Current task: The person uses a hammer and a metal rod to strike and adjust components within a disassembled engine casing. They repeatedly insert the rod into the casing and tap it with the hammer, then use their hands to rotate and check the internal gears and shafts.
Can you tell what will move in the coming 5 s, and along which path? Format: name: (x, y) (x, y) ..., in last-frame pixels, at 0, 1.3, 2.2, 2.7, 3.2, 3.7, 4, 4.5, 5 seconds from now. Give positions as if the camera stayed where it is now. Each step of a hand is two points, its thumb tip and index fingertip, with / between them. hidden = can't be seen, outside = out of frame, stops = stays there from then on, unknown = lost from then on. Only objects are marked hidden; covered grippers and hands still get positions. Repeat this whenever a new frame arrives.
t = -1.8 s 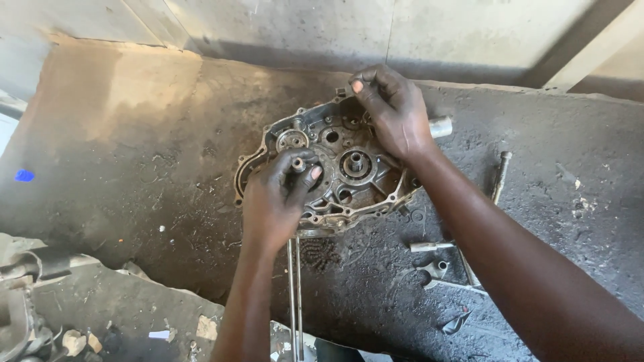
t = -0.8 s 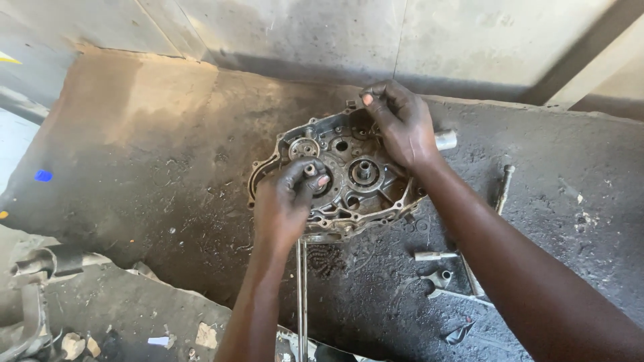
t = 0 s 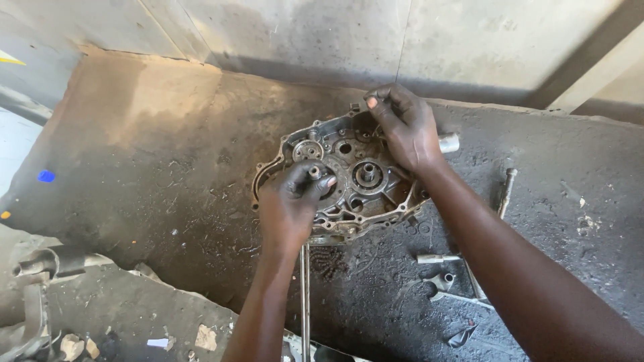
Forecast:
left hand: (334, 186)/(328, 174) (329, 182)/(325, 168) (323, 181)/(326, 168) (329, 185)/(327, 172) (327, 185)/(328, 171) (330, 184)/(321, 164) (320, 170)/(307, 145) (312, 150)/(287, 134) (318, 151)/(294, 152)

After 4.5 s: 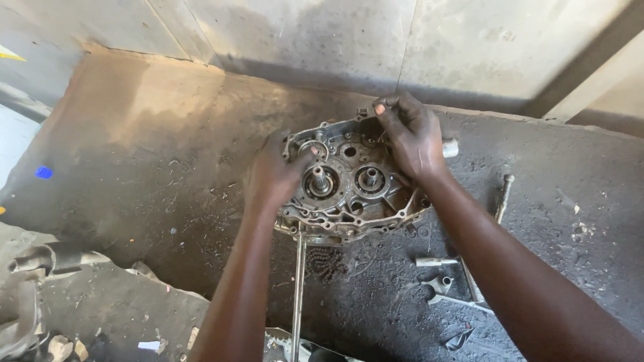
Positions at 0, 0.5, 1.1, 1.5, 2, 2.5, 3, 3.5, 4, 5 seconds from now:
metal engine casing: (347, 179) (346, 180) (346, 181) (347, 180) (346, 180) (346, 182) (333, 178) (333, 176) (333, 177) (348, 181)
left hand: (316, 152)/(291, 136) (322, 153)/(297, 154) (324, 150)/(303, 162) (312, 148)/(299, 161) (317, 154)/(304, 171) (310, 155)/(304, 168) (295, 162)/(289, 166) (288, 161)/(288, 151) (293, 158)/(288, 149) (310, 162)/(296, 179)
right hand: (378, 107)/(374, 106) (377, 108)/(372, 107) (377, 106)/(372, 105) (378, 108)/(373, 107) (379, 106)/(372, 106) (375, 107)/(372, 106) (362, 92)/(357, 90) (352, 90)/(347, 88) (353, 98)/(353, 92) (388, 110)/(383, 109)

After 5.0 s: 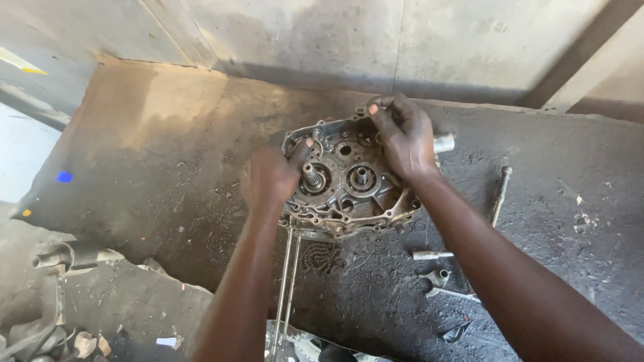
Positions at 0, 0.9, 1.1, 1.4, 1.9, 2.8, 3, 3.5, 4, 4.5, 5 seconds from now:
metal engine casing: (339, 177) (324, 174) stops
left hand: (303, 160)/(291, 176) (277, 155)/(280, 162) (280, 145)/(278, 158) (284, 142)/(281, 163) (280, 141)/(279, 157) (286, 145)/(282, 164) (287, 142)/(284, 162) (287, 138)/(282, 162) (287, 134)/(276, 154) stops
right hand: (374, 106)/(371, 106) (339, 84)/(334, 85) (339, 85)/(332, 85) (343, 87)/(337, 87) (348, 89)/(342, 88) (349, 96)/(344, 92) stops

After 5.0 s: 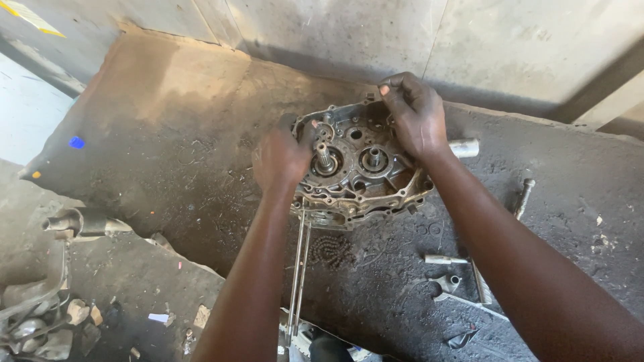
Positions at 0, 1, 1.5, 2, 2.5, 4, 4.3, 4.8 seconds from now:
left hand: (316, 123)/(302, 142) (367, 214)/(342, 167) (400, 221)/(368, 159) (407, 201)/(361, 145) (300, 132)/(257, 124) (343, 142)/(328, 123) stops
right hand: (383, 88)/(379, 86) (383, 87)/(382, 90) (384, 88)/(381, 92) (383, 87)/(381, 92) (383, 89)/(381, 86) (384, 137)/(436, 64) (390, 132)/(434, 68) (390, 139)/(394, 89)

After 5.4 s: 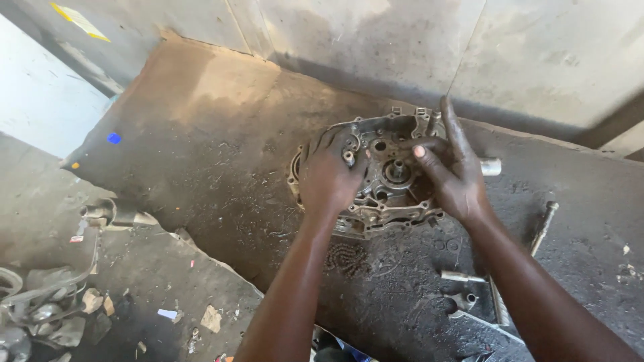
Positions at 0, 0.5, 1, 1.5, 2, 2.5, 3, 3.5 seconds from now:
steel hammer with rebar handle: (488, 167) (488, 167) (476, 170) (485, 163) (449, 120) (426, 120) (429, 129) (450, 133)
right hand: (424, 151)/(451, 99) (396, 194)/(395, 147) (469, 210)/(487, 202) (490, 197)/(491, 209) (494, 163)/(482, 141) (463, 155)/(462, 189) (450, 149)/(463, 190) (486, 176)/(476, 142)

